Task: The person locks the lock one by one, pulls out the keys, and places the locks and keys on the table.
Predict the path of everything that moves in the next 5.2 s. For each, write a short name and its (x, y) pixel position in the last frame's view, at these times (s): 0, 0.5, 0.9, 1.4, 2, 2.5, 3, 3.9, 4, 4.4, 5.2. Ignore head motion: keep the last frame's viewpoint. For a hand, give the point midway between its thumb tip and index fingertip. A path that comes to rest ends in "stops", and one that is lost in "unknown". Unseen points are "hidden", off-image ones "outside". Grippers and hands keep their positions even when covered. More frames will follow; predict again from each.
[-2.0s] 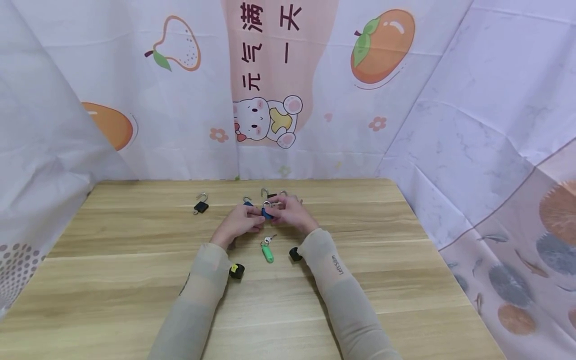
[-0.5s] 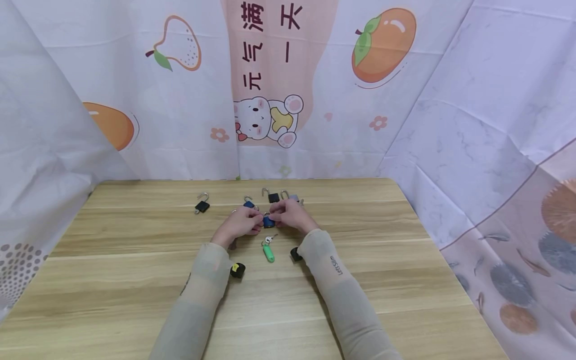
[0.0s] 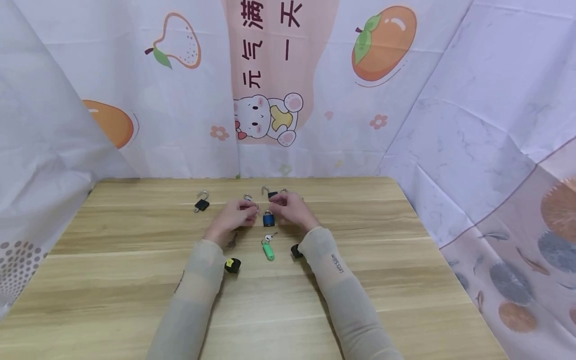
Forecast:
small blue padlock with key: (248, 200) (248, 204) (249, 203) (250, 200) (253, 199) (253, 197) (255, 193) (268, 188) (269, 190) (273, 195) (275, 198)
left hand: (260, 208) (248, 198) (250, 197) (250, 196) (255, 197) (257, 198) (260, 195) (272, 187) (273, 190) (276, 195) (279, 198)
right hand: (273, 204) (261, 195) (255, 198) (256, 197) (260, 195) (261, 194) (262, 187) (269, 176) (270, 178) (274, 183) (278, 189)

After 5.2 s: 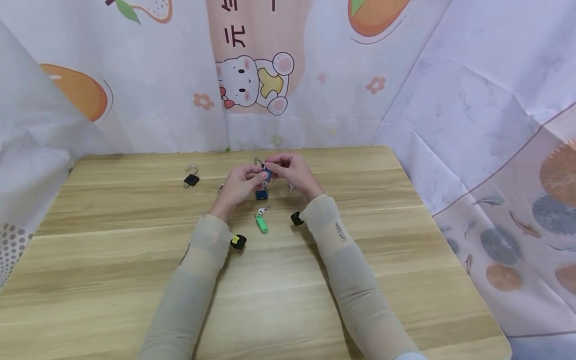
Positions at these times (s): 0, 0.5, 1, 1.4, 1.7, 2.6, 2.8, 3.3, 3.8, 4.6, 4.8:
small blue padlock with key: (266, 173) (268, 177) (267, 178) (270, 178) (274, 180) (280, 190) stops
left hand: (271, 174) (272, 176) (271, 176) (274, 178) (278, 182) (286, 194) (285, 194) (283, 192) (286, 180) (289, 166) (286, 168)
right hand: (269, 164) (269, 168) (269, 168) (272, 169) (275, 169) (282, 181) (284, 181) (291, 172) (304, 164) (297, 165) (297, 166)

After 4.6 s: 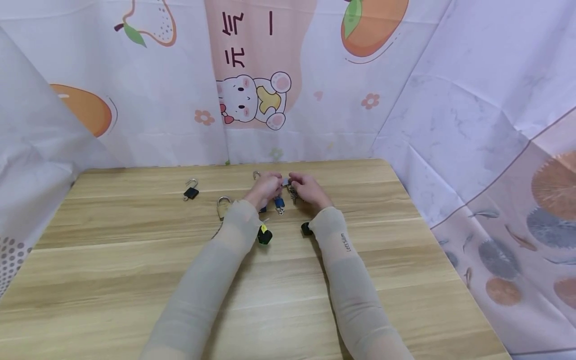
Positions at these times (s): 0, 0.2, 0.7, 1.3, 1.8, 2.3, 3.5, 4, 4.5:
bunch of silver keys: (293, 194) (293, 195) (290, 196) (285, 190) (284, 192) (289, 199) (285, 196) stops
right hand: (295, 177) (295, 177) (292, 179) (293, 170) (291, 171) (292, 164) (289, 168) (288, 170) (287, 174)

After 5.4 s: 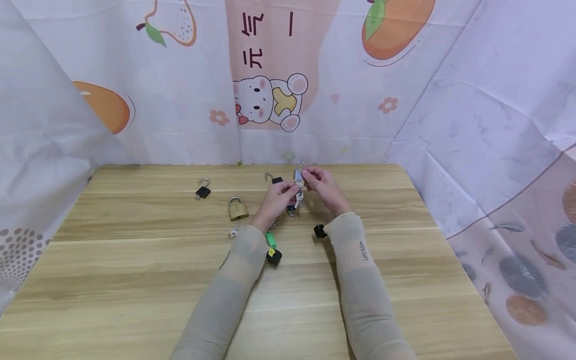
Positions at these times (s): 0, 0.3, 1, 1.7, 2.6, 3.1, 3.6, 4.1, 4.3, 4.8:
silver padlock: (299, 175) (298, 174) (309, 168) (315, 173) (314, 185) (313, 192) (313, 193) stops
bunch of silver keys: (299, 194) (300, 194) (304, 202) (312, 217) (316, 215) stops
left hand: (305, 187) (305, 186) (313, 195) (318, 211) (320, 210) (321, 211) (317, 200) (317, 201) (316, 200) (281, 175)
right hand: (305, 172) (304, 171) (312, 166) (318, 171) (317, 184) (317, 191) (319, 191) (321, 192) (321, 190) (294, 175)

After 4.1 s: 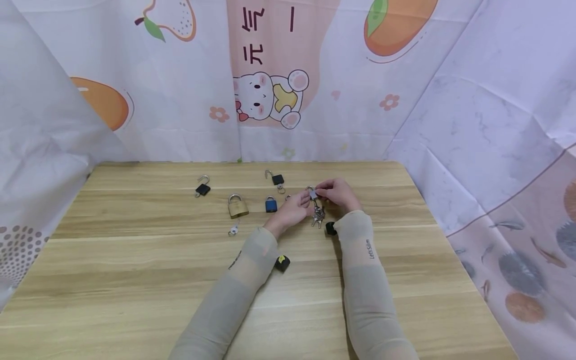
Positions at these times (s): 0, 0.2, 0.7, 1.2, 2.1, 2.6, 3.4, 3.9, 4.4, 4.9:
black padlock: (278, 179) (278, 179) (278, 179) (278, 179) (275, 177) (274, 172) (274, 164) (288, 179) (292, 183) (291, 183)
small silver key with ring: (281, 188) (281, 188) (281, 188) (280, 188) (277, 187) (276, 183) (274, 174) (286, 188) (290, 195) (288, 194)
left hand: (317, 199) (317, 198) (281, 173) (276, 178) (276, 172) (275, 167) (277, 160) (290, 175) (294, 180) (293, 179)
right hand: (321, 190) (322, 188) (295, 173) (287, 173) (282, 173) (277, 170) (279, 161) (293, 159) (296, 166) (295, 167)

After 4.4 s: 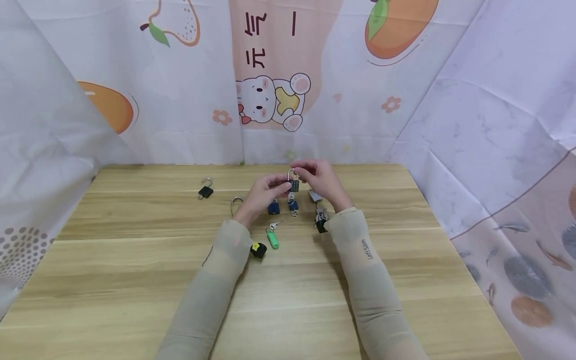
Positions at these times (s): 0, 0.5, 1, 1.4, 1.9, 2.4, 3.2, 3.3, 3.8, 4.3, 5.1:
black padlock: (293, 185) (292, 185) (289, 186) (285, 182) (287, 183) (280, 179) (285, 175) (286, 175) (288, 176) (296, 167) (306, 166)
small silver key with ring: (292, 197) (289, 196) (287, 195) (284, 192) (284, 192) (277, 188) (285, 186) (286, 186) (289, 187) (287, 188) (300, 187)
left hand: (296, 182) (295, 181) (292, 180) (288, 174) (288, 175) (280, 172) (290, 183) (291, 184) (292, 187) (293, 190) (306, 190)
right hand: (297, 168) (297, 169) (294, 173) (292, 171) (292, 171) (287, 172) (294, 171) (294, 171) (291, 175) (298, 168) (310, 165)

